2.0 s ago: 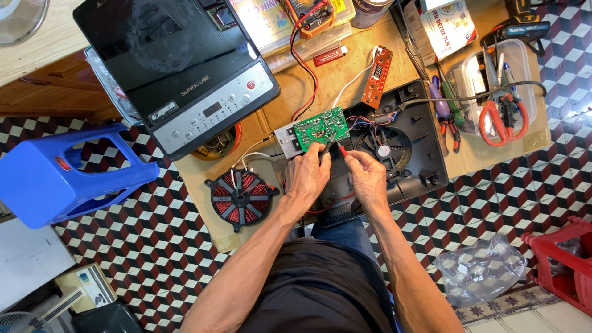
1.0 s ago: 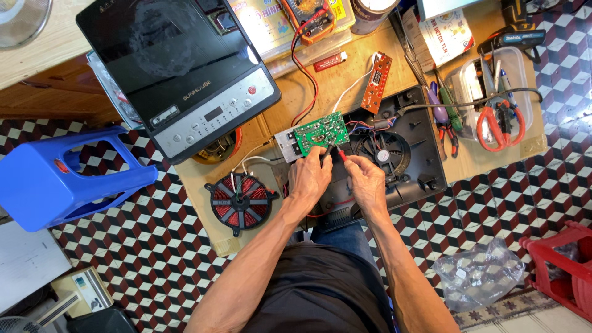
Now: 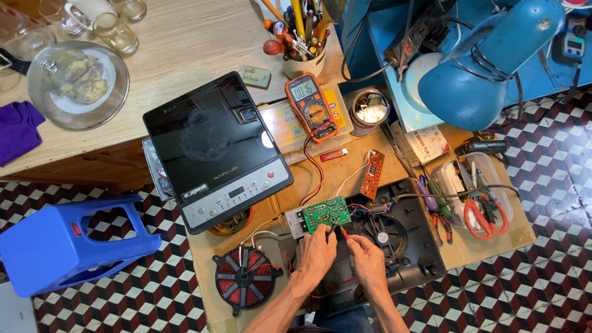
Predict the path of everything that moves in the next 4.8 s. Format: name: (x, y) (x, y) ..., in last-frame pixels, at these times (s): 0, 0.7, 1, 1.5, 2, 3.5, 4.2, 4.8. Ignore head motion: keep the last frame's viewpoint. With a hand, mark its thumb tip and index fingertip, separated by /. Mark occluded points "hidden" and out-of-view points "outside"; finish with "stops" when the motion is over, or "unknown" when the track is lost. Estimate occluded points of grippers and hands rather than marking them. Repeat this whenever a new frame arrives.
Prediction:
black multimeter probe: (330, 231) (308, 254) (296, 243) (299, 240) (299, 239) (299, 239) (300, 236) hidden
left hand: (334, 234)/(330, 233) (313, 255)/(309, 251) (301, 243)/(297, 238) (302, 242)/(298, 236) (302, 241)/(298, 235) (302, 240)/(299, 235) (302, 236)/(300, 239) (303, 235)/(300, 241)

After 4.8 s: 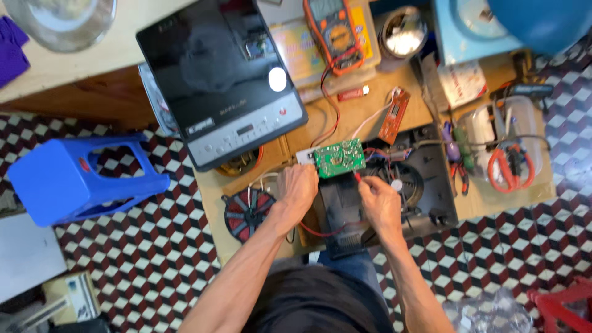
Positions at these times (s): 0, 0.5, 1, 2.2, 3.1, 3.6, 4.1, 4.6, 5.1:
right hand: (362, 184)/(364, 180) (366, 179)/(366, 174) (365, 179)/(367, 173) (367, 174)/(367, 170) stops

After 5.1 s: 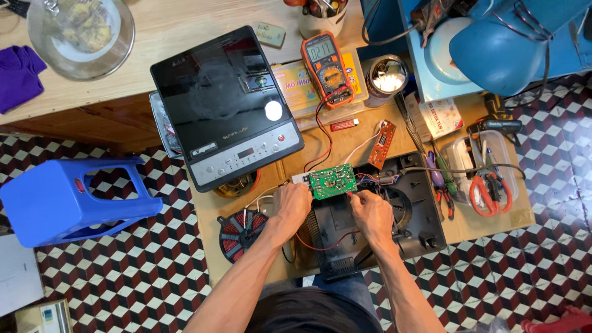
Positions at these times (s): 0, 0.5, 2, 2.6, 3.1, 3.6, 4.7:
red multimeter probe: (351, 195) (351, 194) (359, 205) (377, 207) (359, 204) stops
right hand: (354, 196)/(355, 197) (355, 195)/(356, 197) (363, 199)/(350, 196) (369, 205)/(368, 197) (358, 206)/(357, 198) (356, 207)/(356, 198) (354, 198)/(355, 193)

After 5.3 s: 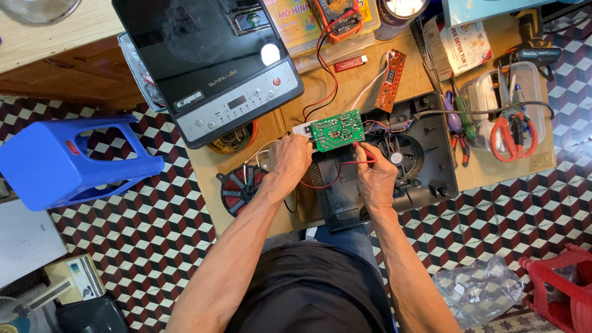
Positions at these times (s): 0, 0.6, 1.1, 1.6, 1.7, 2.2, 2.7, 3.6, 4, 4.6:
red multimeter probe: (364, 151) (363, 151) (363, 151) (362, 152) (362, 152) (361, 152) (361, 154) (359, 158) (344, 146) (346, 148)
right hand: (357, 150)/(360, 143) (357, 149)/(360, 142) (356, 151)/(360, 142) (355, 151)/(358, 142) (355, 151)/(358, 142) (356, 153)/(359, 144) (355, 155)/(358, 144) (353, 158)/(354, 145) (340, 148)/(341, 141) (341, 150)/(340, 143)

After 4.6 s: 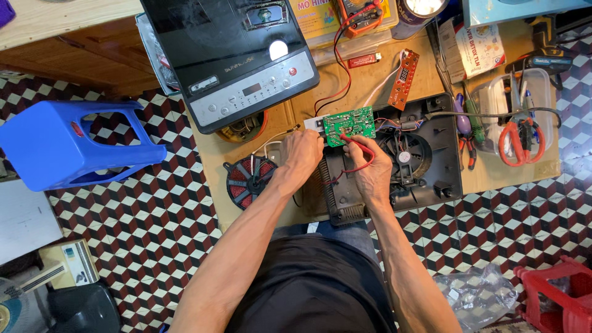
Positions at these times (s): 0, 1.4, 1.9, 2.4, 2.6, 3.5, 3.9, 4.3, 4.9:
red multimeter probe: (356, 143) (350, 150) (304, 159) (300, 157) (299, 157) (303, 163) (315, 167) (351, 174) (354, 162)
black multimeter probe: hidden (315, 134) (298, 133) (291, 143) (290, 142) (295, 148) (309, 155) (311, 150) (321, 140)
left hand: (323, 140)/(315, 143) (317, 137)/(313, 141) (302, 139)/(309, 148) (295, 147)/(304, 157) (294, 147)/(303, 156) (299, 155)/(306, 163) (313, 164)/(319, 161) (314, 157)/(312, 149) (318, 146)/(317, 139)
right hand: (352, 145)/(351, 138) (345, 157)/(347, 144) (334, 152)/(325, 133) outside (367, 1)/(375, 13) outside/(367, 16) (317, 178)/(313, 167) (348, 184)/(346, 173) (356, 167)/(354, 162)

